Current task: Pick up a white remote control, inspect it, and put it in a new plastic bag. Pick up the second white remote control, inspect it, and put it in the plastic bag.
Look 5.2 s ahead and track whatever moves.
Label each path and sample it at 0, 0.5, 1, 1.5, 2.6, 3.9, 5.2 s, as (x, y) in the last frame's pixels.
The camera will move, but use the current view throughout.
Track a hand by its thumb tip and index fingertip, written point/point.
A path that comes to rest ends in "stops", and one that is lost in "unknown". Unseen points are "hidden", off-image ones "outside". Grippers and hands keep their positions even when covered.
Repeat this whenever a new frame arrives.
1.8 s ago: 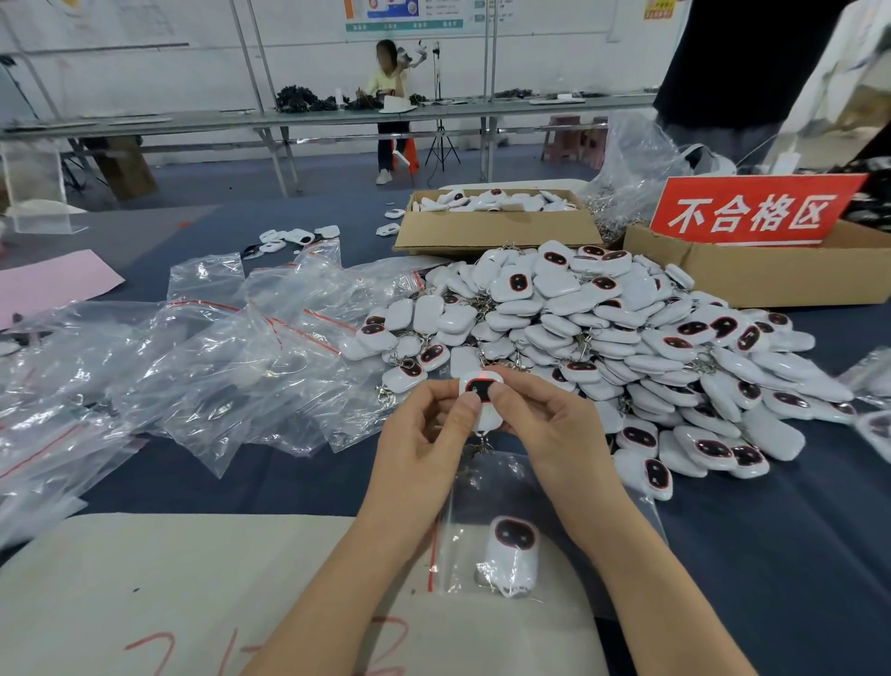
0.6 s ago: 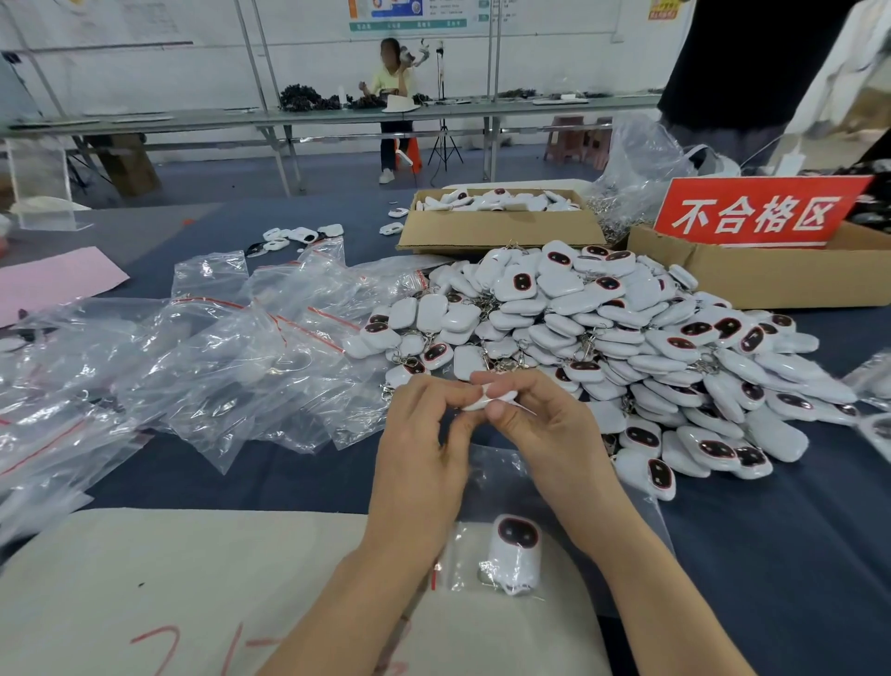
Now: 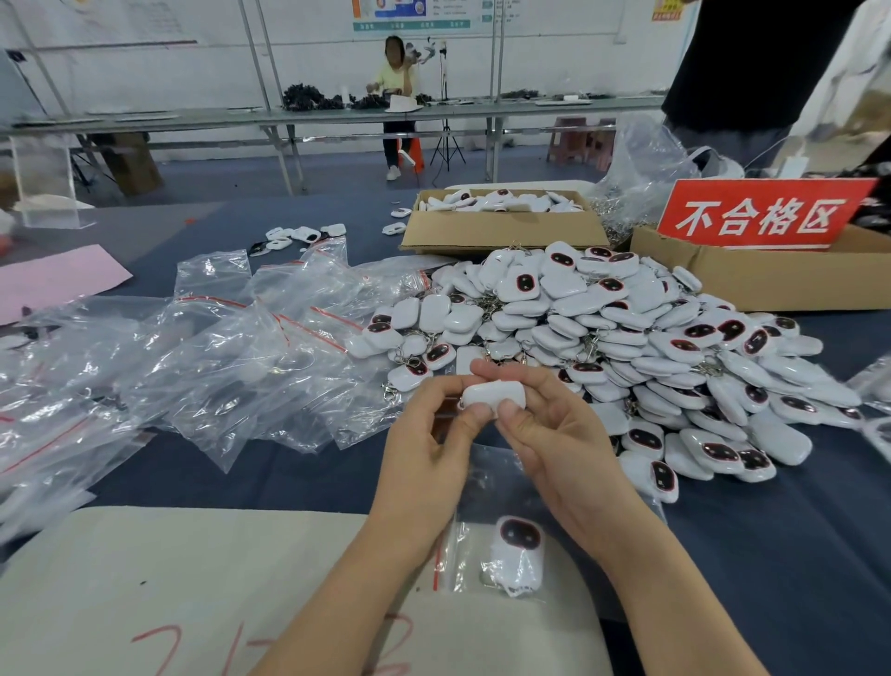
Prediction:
white keychain remote control: (493, 397) (472, 408) (409, 452) (475, 519) (527, 543) stops
white keychain remote control: hidden hidden (530, 400) (530, 400) (529, 404) (483, 413) (489, 401)
left hand: (483, 403)/(489, 386) (448, 392)/(484, 391) (399, 463)/(417, 441) (451, 504)/(466, 480) (445, 392)/(468, 385) (481, 400)/(493, 379) (486, 407)/(493, 393)
right hand: (495, 409)/(483, 374) (489, 398)/(473, 376) (470, 424)/(455, 416) (461, 441)/(450, 422) (524, 398)/(539, 378) (492, 406)/(490, 397) (505, 399)/(499, 379)

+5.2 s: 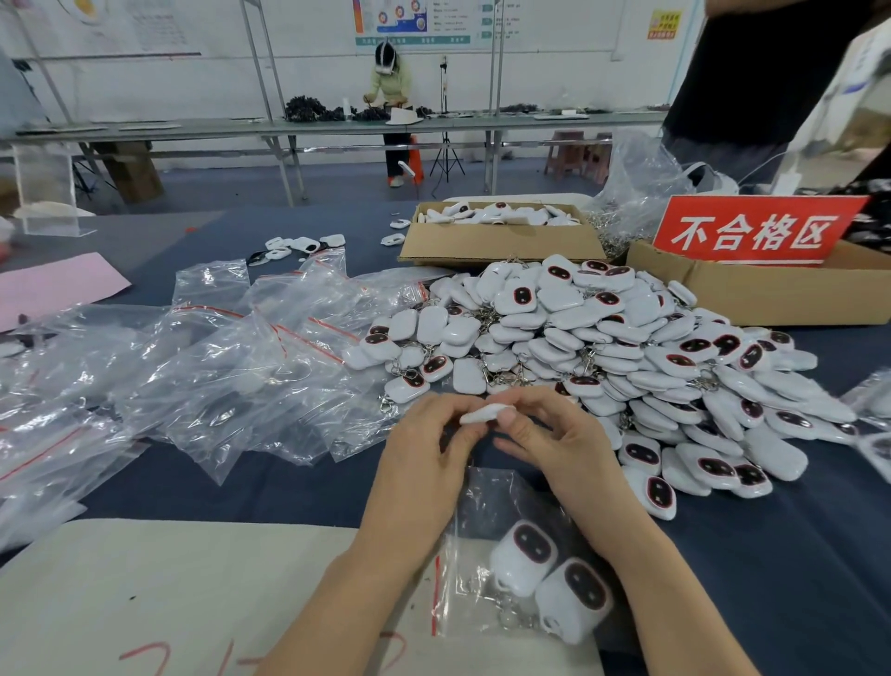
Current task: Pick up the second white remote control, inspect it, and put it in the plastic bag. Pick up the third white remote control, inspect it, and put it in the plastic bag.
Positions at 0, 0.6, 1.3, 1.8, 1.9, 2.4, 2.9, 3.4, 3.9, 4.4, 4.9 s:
white keychain remote control: (486, 414) (486, 417) (471, 422) (480, 425) (486, 414) (475, 420) (472, 418) (384, 501) (497, 517) (522, 580) (522, 580)
left hand: (483, 420)/(490, 406) (482, 424)/(477, 380) (452, 405)/(463, 398) (460, 401)/(489, 410) (463, 406)/(479, 393) (470, 421)/(467, 369) (451, 404)/(458, 397) (365, 470)/(379, 478) (451, 521)/(482, 520) (375, 470)/(424, 451) (398, 419)/(430, 398)
right hand: (502, 412)/(495, 393) (503, 421)/(488, 391) (494, 420)/(473, 391) (503, 415)/(490, 406) (503, 413)/(495, 402) (482, 444)/(480, 416) (502, 421)/(491, 406) (469, 436)/(456, 437) (454, 461)/(452, 468) (499, 399)/(488, 391) (569, 397)/(573, 366)

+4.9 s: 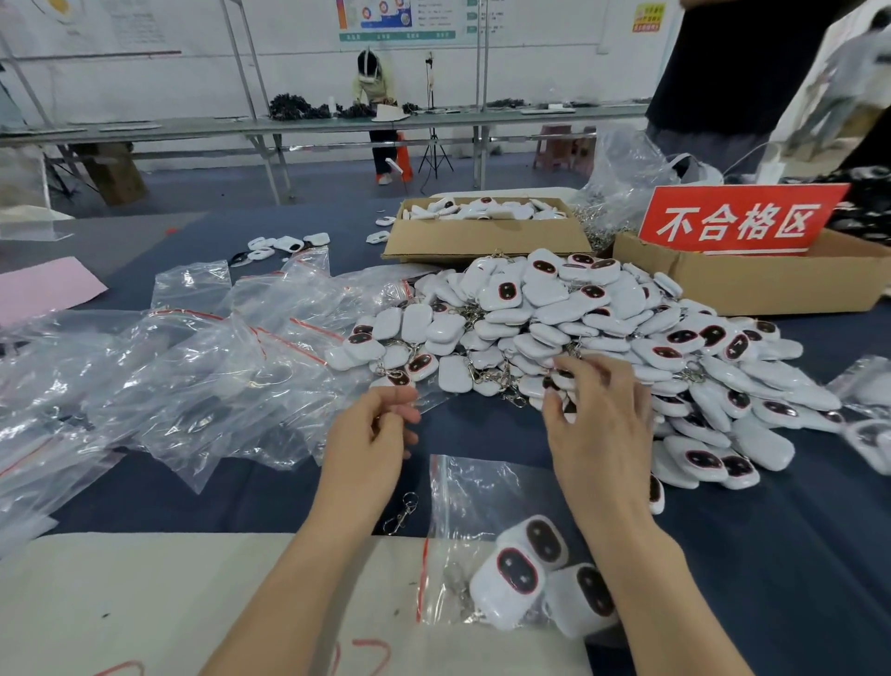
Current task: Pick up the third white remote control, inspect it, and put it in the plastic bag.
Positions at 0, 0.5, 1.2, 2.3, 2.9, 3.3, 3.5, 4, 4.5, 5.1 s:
white keychain remote control: (567, 378) (564, 389) (457, 417) (464, 424) (461, 421) (465, 412) (464, 414) (456, 419) (447, 432) (451, 419)
left hand: (383, 422)/(415, 400) (393, 423)/(425, 402) (468, 421)/(469, 400) (467, 436)/(479, 413) (465, 433)/(473, 408) (457, 417)/(461, 407) (455, 419)/(457, 412) (451, 429)/(453, 401) (430, 408)/(458, 391) (436, 404)/(444, 380)
right hand: (555, 395)/(559, 363) (566, 399)/(564, 373) (475, 417)/(465, 387) (471, 413)/(466, 398) (473, 411)/(466, 397) (478, 416)/(473, 399) (476, 416)/(471, 403) (470, 429)/(465, 404) (466, 437)/(457, 422) (475, 413)/(461, 400)

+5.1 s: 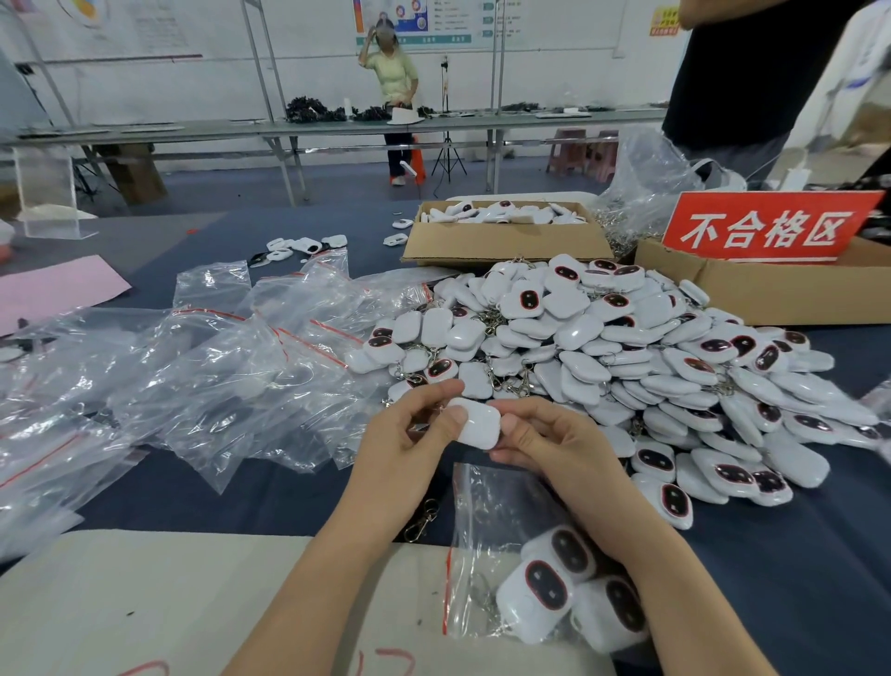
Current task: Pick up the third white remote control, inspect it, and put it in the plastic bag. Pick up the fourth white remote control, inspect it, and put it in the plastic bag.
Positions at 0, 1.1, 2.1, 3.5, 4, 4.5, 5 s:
white keychain remote control: (473, 424) (457, 516) (529, 514) stops
white keychain remote control: hidden hidden hidden (463, 437) (464, 434) (465, 430) (464, 418)
left hand: (458, 408)/(468, 384) (447, 543)/(463, 530) (386, 454)/(412, 439) (465, 430)/(465, 438) (466, 428)/(473, 428) (470, 443)/(478, 425) (464, 429)/(465, 414)
right hand: (499, 418)/(484, 405) (467, 464)/(459, 463) (575, 395)/(586, 351) (474, 433)/(460, 394) (477, 425)/(465, 395) (478, 426)/(468, 395) (479, 418)/(472, 385)

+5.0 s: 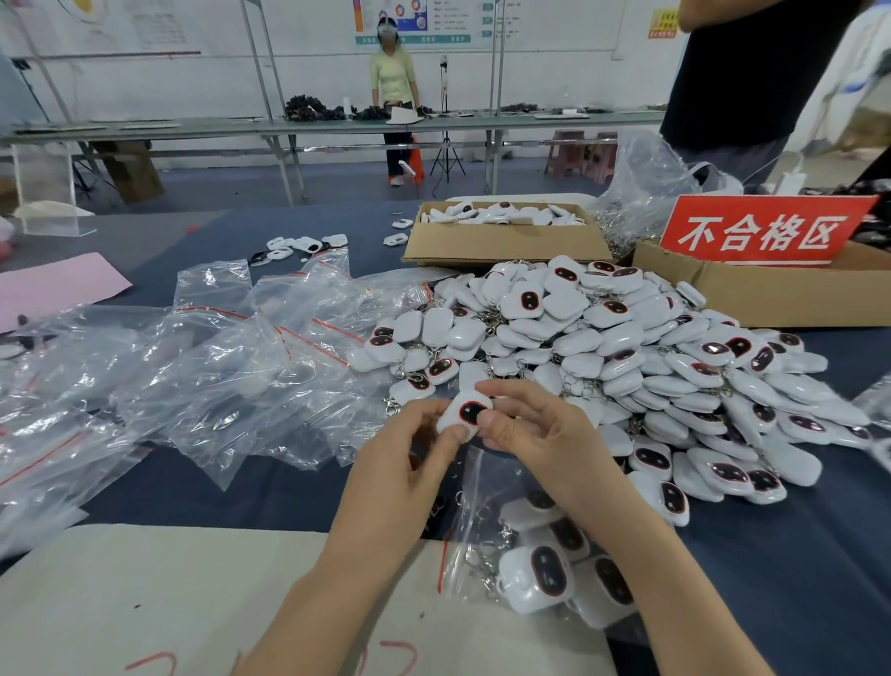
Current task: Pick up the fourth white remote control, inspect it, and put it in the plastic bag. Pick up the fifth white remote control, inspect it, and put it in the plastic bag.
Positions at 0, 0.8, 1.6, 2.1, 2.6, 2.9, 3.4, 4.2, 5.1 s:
white keychain remote control: (465, 415) (455, 418) (463, 428) (460, 513) (500, 507) (530, 528) (496, 509) stops
white keychain remote control: hidden hidden hidden hidden hidden hidden (580, 367) (572, 364) (446, 417)
left hand: (465, 426)/(467, 411) (455, 430)/(457, 387) (440, 413)/(446, 457) (452, 475)/(415, 519) (468, 492)/(479, 490) (482, 507)/(488, 529) (413, 427)/(432, 434) (419, 438)/(438, 445) (429, 410)/(435, 399)
right hand: (480, 416)/(474, 383) (481, 442)/(465, 401) (502, 399)/(483, 387) (493, 418)/(480, 415) (472, 441)/(468, 445) (469, 441)/(461, 447) (563, 403)/(560, 369) (575, 389)/(578, 365) (431, 449)/(440, 429)

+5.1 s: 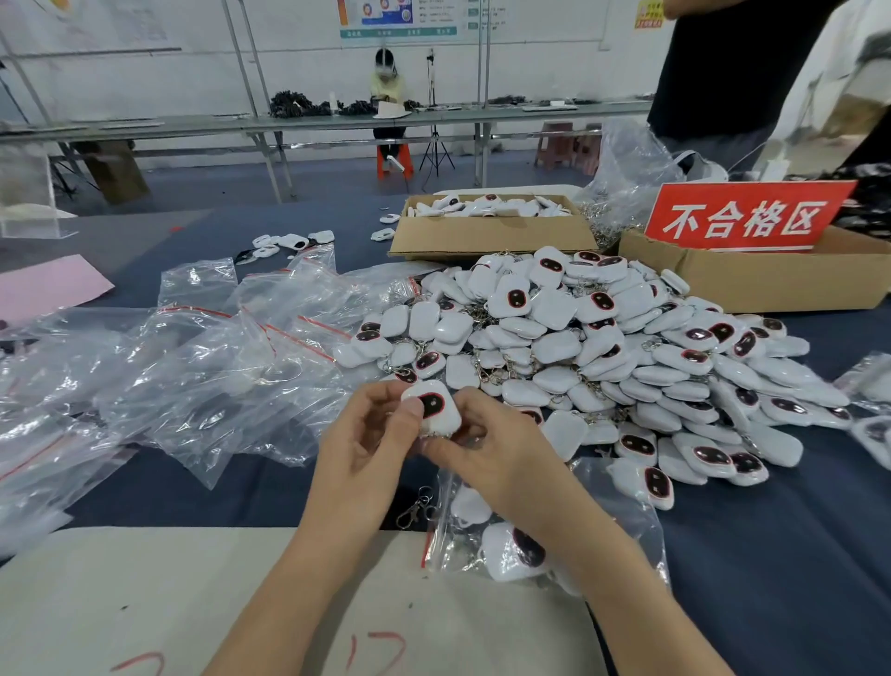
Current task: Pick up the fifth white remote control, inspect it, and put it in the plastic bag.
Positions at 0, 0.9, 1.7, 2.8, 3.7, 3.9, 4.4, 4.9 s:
white keychain remote control: (432, 410) (432, 419) (434, 418) (444, 408) (425, 470) (440, 472) (454, 512) (472, 535)
left hand: (412, 403)/(420, 392) (431, 405)/(437, 391) (442, 427)/(447, 390) (451, 426)/(447, 393) (425, 430)/(389, 482) (432, 439)/(433, 478) (443, 484)/(478, 477) (468, 490)/(470, 485)
right hand: (417, 442)/(425, 422) (442, 409)/(441, 393) (445, 408)/(444, 393) (447, 413)/(436, 379) (481, 415)/(459, 412) (465, 436)/(450, 417) (479, 429)/(461, 402) (500, 395)/(483, 382)

